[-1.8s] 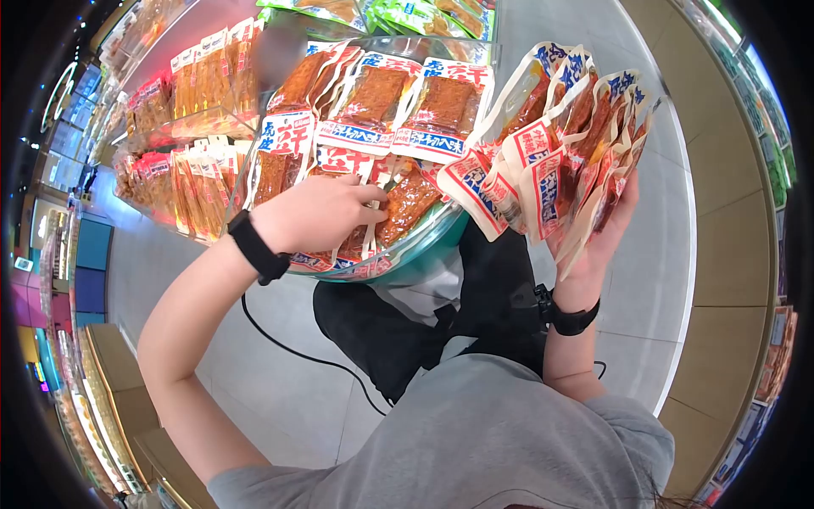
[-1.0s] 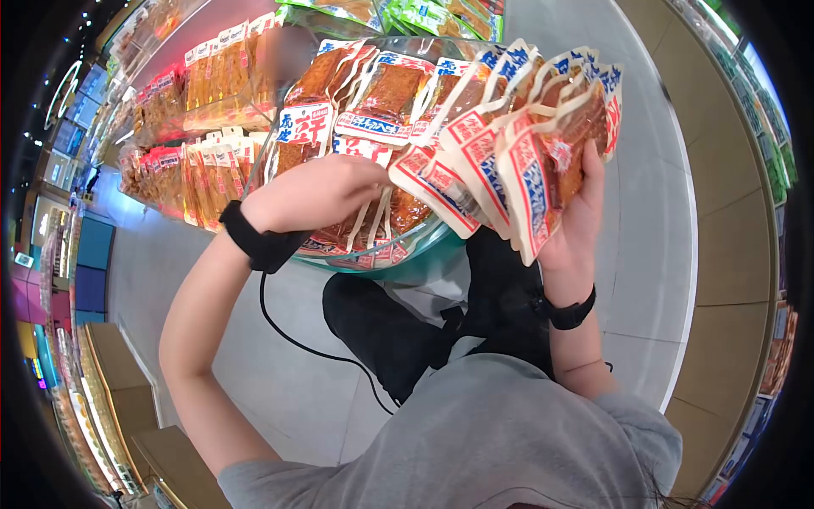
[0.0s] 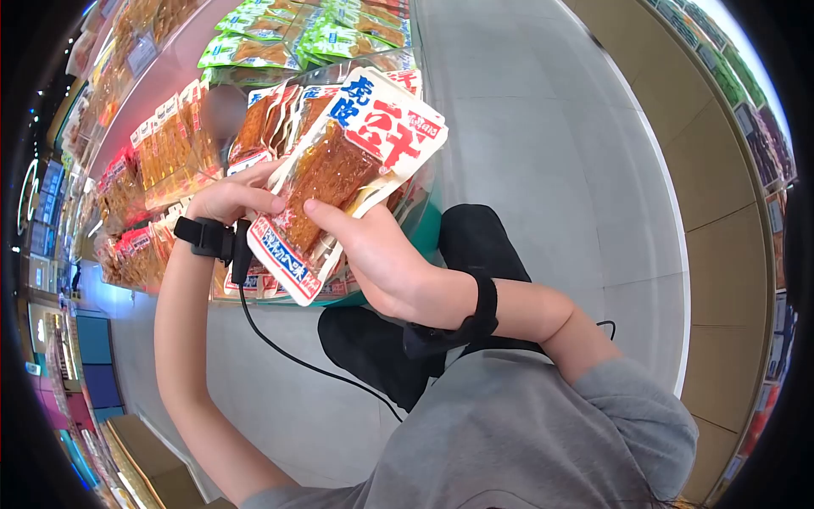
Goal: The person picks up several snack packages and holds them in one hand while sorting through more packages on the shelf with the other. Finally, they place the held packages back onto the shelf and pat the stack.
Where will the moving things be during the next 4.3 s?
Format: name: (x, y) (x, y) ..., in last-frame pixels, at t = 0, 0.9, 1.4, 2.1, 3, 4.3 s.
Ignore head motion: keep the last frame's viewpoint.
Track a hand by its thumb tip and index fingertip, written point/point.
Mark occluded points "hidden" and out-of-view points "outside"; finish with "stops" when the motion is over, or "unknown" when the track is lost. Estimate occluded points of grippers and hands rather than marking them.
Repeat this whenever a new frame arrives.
stack of dried tofu snack packs: (341, 178) (349, 190) (340, 191) (353, 202) (341, 189) (328, 193)
left hand: (282, 205)/(309, 164) (320, 209)/(334, 180) (319, 211)/(320, 159) (343, 249)/(328, 149) (336, 242)/(317, 143) (339, 231)/(307, 135)
right hand: (311, 200)/(309, 179) (462, 147)/(457, 126) (384, 136)/(404, 102) (400, 164)/(389, 129) (351, 120)/(373, 126) (366, 177)/(349, 148)

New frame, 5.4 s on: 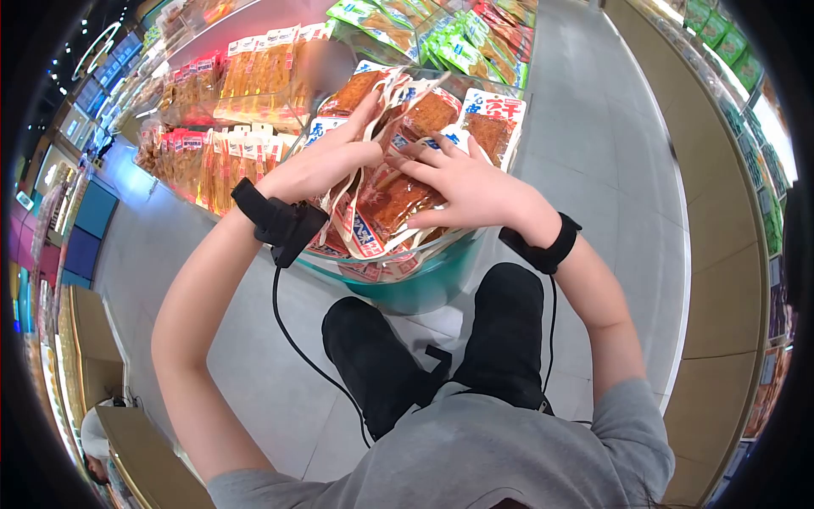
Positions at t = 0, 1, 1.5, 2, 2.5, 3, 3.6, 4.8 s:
stack of dried tofu snack packs: (404, 201) (413, 201) (413, 199) (415, 197) (413, 199) (409, 193) (458, 151) (436, 196)
red and white dried tofu pack: (362, 146) (347, 154) (354, 162) (360, 169) (372, 169) (352, 170) (353, 149) (353, 149)
red and white dried tofu pack: hidden hidden hidden hidden hidden hidden (458, 140) (493, 102)
left hand: (376, 154)/(369, 100) (352, 187)/(338, 113) (363, 187)/(343, 126) (355, 152)/(338, 110) (386, 178)/(379, 137) (341, 154)/(329, 117) (470, 178)/(437, 77) (410, 230)/(441, 171)
right hand: (413, 223)/(402, 157) (456, 205)/(419, 175) (459, 205)/(420, 173) (454, 213)/(425, 172) (437, 203)/(417, 169) (429, 204)/(412, 170) (470, 120)/(458, 114) (508, 78)/(528, 57)

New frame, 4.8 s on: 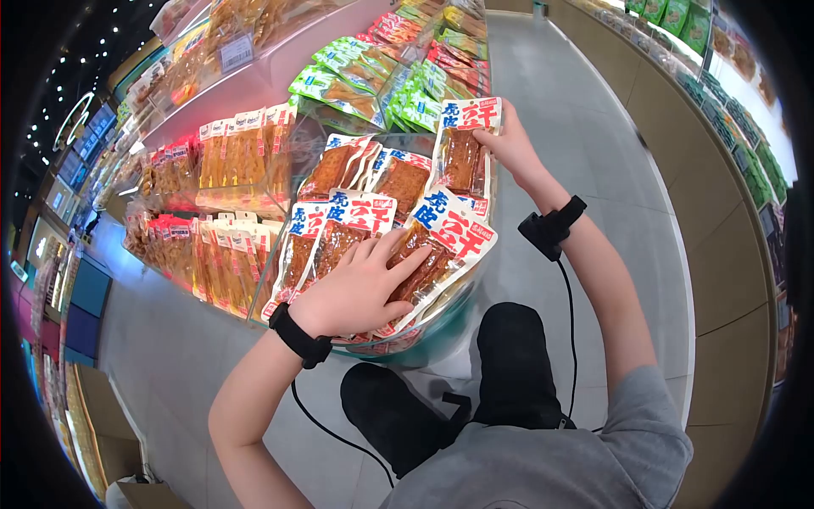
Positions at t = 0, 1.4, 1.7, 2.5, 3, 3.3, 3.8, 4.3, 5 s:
red and white dried tofu pack: (424, 261) (413, 263) (402, 258) (427, 131) (409, 152) (405, 164) stops
left hand: (408, 306)/(427, 246) (393, 281)/(369, 244) (372, 256)/(365, 255) (390, 253)/(379, 207) (411, 272)/(405, 211) (420, 261)/(403, 207) (420, 259)/(399, 207) (409, 241)/(402, 206) (355, 199)/(353, 197)
right hand: (474, 131)/(489, 104) (447, 228)/(430, 185) (444, 195)/(436, 172) (452, 122)/(448, 122) (435, 143)/(432, 143) (429, 157)/(429, 161) (409, 181)/(403, 145) (399, 182)/(394, 154) (436, 222)/(425, 205)

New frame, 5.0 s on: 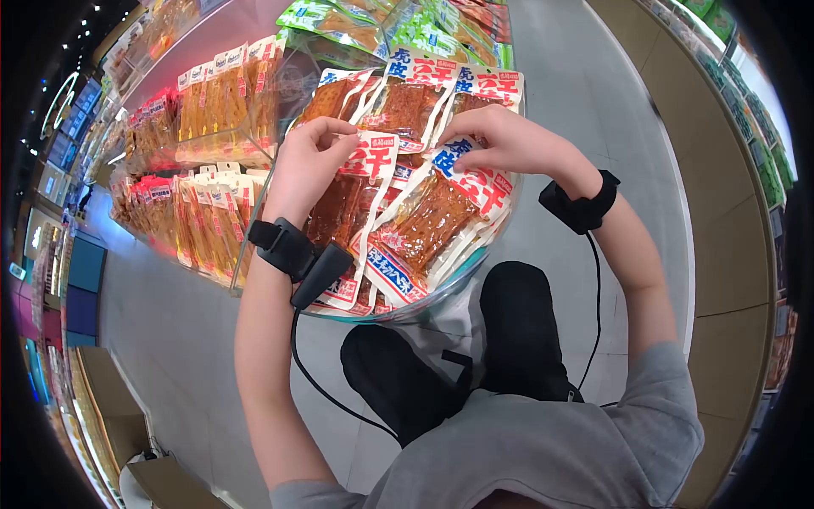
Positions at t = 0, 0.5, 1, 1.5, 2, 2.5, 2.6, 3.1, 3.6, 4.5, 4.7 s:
left hand: (354, 139)/(352, 136) (358, 176)/(347, 156) (364, 185)/(356, 182) (345, 127)/(347, 132) (343, 123)/(338, 162) (348, 126)/(341, 168) (348, 128)/(340, 168) (353, 127)/(354, 167) (351, 129)/(349, 171) (351, 129)/(349, 172) (346, 123)/(344, 163)
right hand: (455, 169)/(441, 147) (447, 181)/(429, 162) (446, 184)/(451, 175) (466, 120)/(478, 136) (464, 123)/(482, 148) (455, 129)/(479, 149) (453, 133)/(473, 150) (453, 132)/(457, 133) (456, 132)/(459, 134) (458, 131)/(460, 131) (464, 117)/(463, 114)

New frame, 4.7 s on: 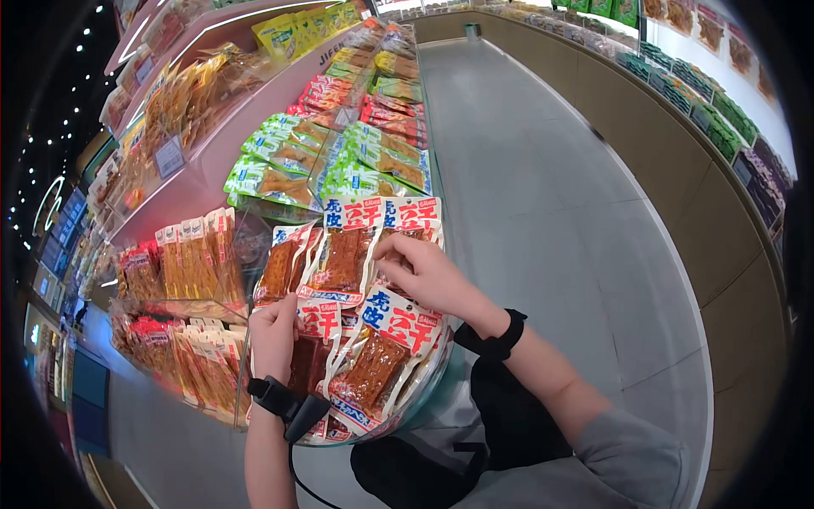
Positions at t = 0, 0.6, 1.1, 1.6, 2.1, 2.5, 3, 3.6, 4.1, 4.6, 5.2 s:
stack of dried tofu snack packs: (376, 364) (376, 364) (376, 364) (376, 364) (376, 364) (376, 362) (374, 358) (372, 362) (386, 343) (385, 354) (370, 366)
red and white dried tofu pack: (307, 359) (306, 359) (306, 359) (306, 359) (306, 359) (306, 359) (304, 363) (305, 364) (313, 366) (309, 370) (297, 375)
left hand: (291, 293)/(297, 326) (272, 287)/(264, 264) (209, 300)/(233, 261) (191, 307)/(244, 252) (162, 331)/(203, 267) (286, 420)/(274, 401) (319, 417)/(286, 386) (324, 412)/(282, 379) (332, 416)/(293, 379) (324, 414)/(300, 385) (319, 412)/(281, 385)
right hand: (379, 271)/(380, 265) (382, 265)/(378, 252) (387, 244)/(378, 212) (448, 212)/(413, 183) (379, 258)/(369, 255) (378, 291)/(377, 280) (389, 316)/(379, 286) (383, 303)/(358, 289) (386, 266)/(368, 258) (374, 312)/(363, 275) (370, 357)/(334, 306)

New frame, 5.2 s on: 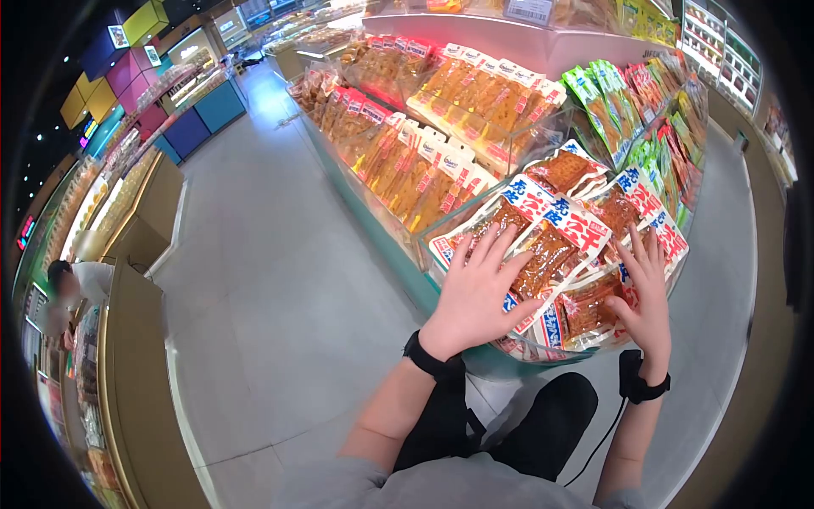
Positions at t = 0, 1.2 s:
right hand: (604, 299)/(619, 243) (603, 320)/(616, 255)

